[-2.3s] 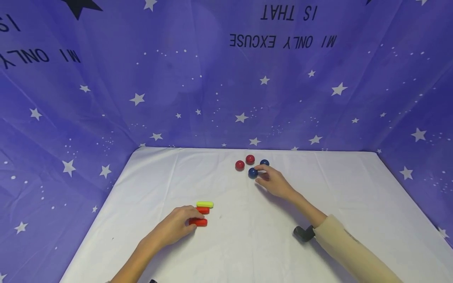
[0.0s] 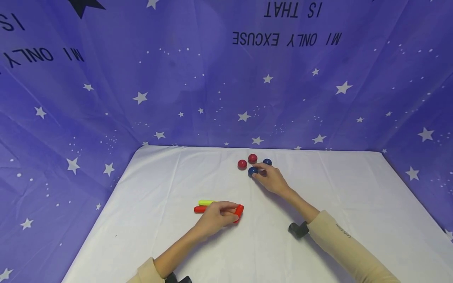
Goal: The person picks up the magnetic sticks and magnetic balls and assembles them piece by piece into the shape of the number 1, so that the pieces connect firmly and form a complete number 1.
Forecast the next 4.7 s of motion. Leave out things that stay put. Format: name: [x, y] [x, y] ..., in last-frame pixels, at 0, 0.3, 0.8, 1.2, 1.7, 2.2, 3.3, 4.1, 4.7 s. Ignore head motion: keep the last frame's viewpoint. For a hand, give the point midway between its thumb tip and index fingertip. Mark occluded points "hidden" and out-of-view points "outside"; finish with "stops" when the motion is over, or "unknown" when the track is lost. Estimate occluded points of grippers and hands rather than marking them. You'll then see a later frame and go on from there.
red magnetic stick: [239, 213] [243, 210] [250, 201] [254, 197] [260, 192] [260, 187] [265, 187] [271, 184] [278, 181]
blue magnetic ball: [253, 172] [253, 172] [255, 173] [258, 174] [261, 174] [261, 173] [265, 175] [270, 173] [277, 170]
left hand: [237, 213] [243, 209] [250, 199] [253, 196] [259, 191] [260, 187] stops
right hand: [252, 171] [253, 171] [254, 173] [259, 173] [261, 173] [262, 173] [265, 175] [271, 172] [278, 169]

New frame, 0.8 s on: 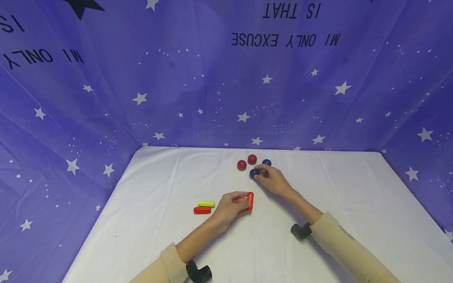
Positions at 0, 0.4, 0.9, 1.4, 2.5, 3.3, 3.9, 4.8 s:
red magnetic stick: [250, 201] [254, 198] [259, 192] [260, 188] [264, 187] [270, 185] [277, 182] [281, 181]
blue magnetic ball: [254, 174] [258, 174] [260, 174] [261, 174] [264, 176] [269, 174] [277, 171] [279, 169]
left hand: [249, 200] [253, 196] [259, 192] [260, 188] [264, 187] [264, 188] [261, 187] [264, 168]
right hand: [254, 173] [258, 173] [260, 174] [261, 174] [265, 175] [270, 173] [277, 169] [280, 168]

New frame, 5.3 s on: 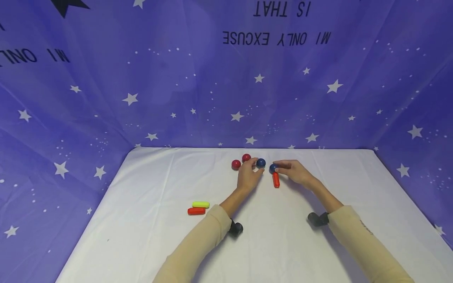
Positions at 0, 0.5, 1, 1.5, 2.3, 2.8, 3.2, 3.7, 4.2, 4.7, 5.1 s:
blue magnetic ball: [260, 164] [261, 163] [262, 163] [266, 169] [275, 188] stops
left hand: [260, 164] [262, 161] [263, 162] [269, 169] [276, 190] stops

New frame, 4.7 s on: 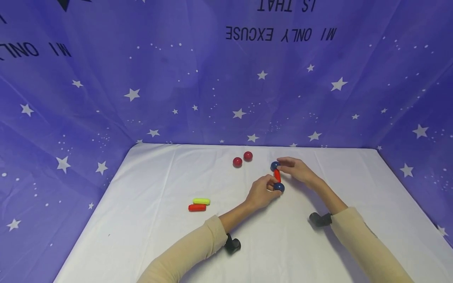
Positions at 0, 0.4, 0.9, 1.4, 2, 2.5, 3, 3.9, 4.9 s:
red magnetic stick: [197, 208] [197, 208] [197, 208] [197, 208] [197, 208] [197, 208] [197, 208] [197, 208] [221, 203]
left hand: [279, 189] [279, 189] [279, 189] [280, 189] [265, 184] [216, 190] [197, 205] [196, 210] [221, 207]
right hand: [278, 164] [283, 172] [283, 186] stops

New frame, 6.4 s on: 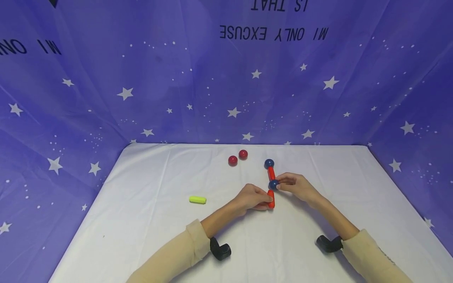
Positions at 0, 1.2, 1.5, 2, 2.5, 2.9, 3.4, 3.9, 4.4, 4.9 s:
left hand: [271, 201] [277, 199] [278, 199] [278, 199] [278, 199] [278, 199] [277, 201] [259, 176] [235, 158] [233, 159]

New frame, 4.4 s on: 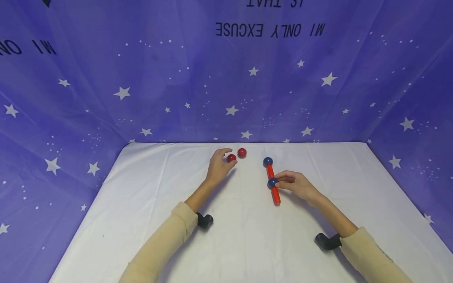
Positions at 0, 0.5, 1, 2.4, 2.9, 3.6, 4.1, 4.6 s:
red magnetic ball: [231, 159] [231, 159] [233, 160] [275, 206] [278, 212] stops
left hand: [234, 156] [232, 157] [235, 160] [276, 210] stops

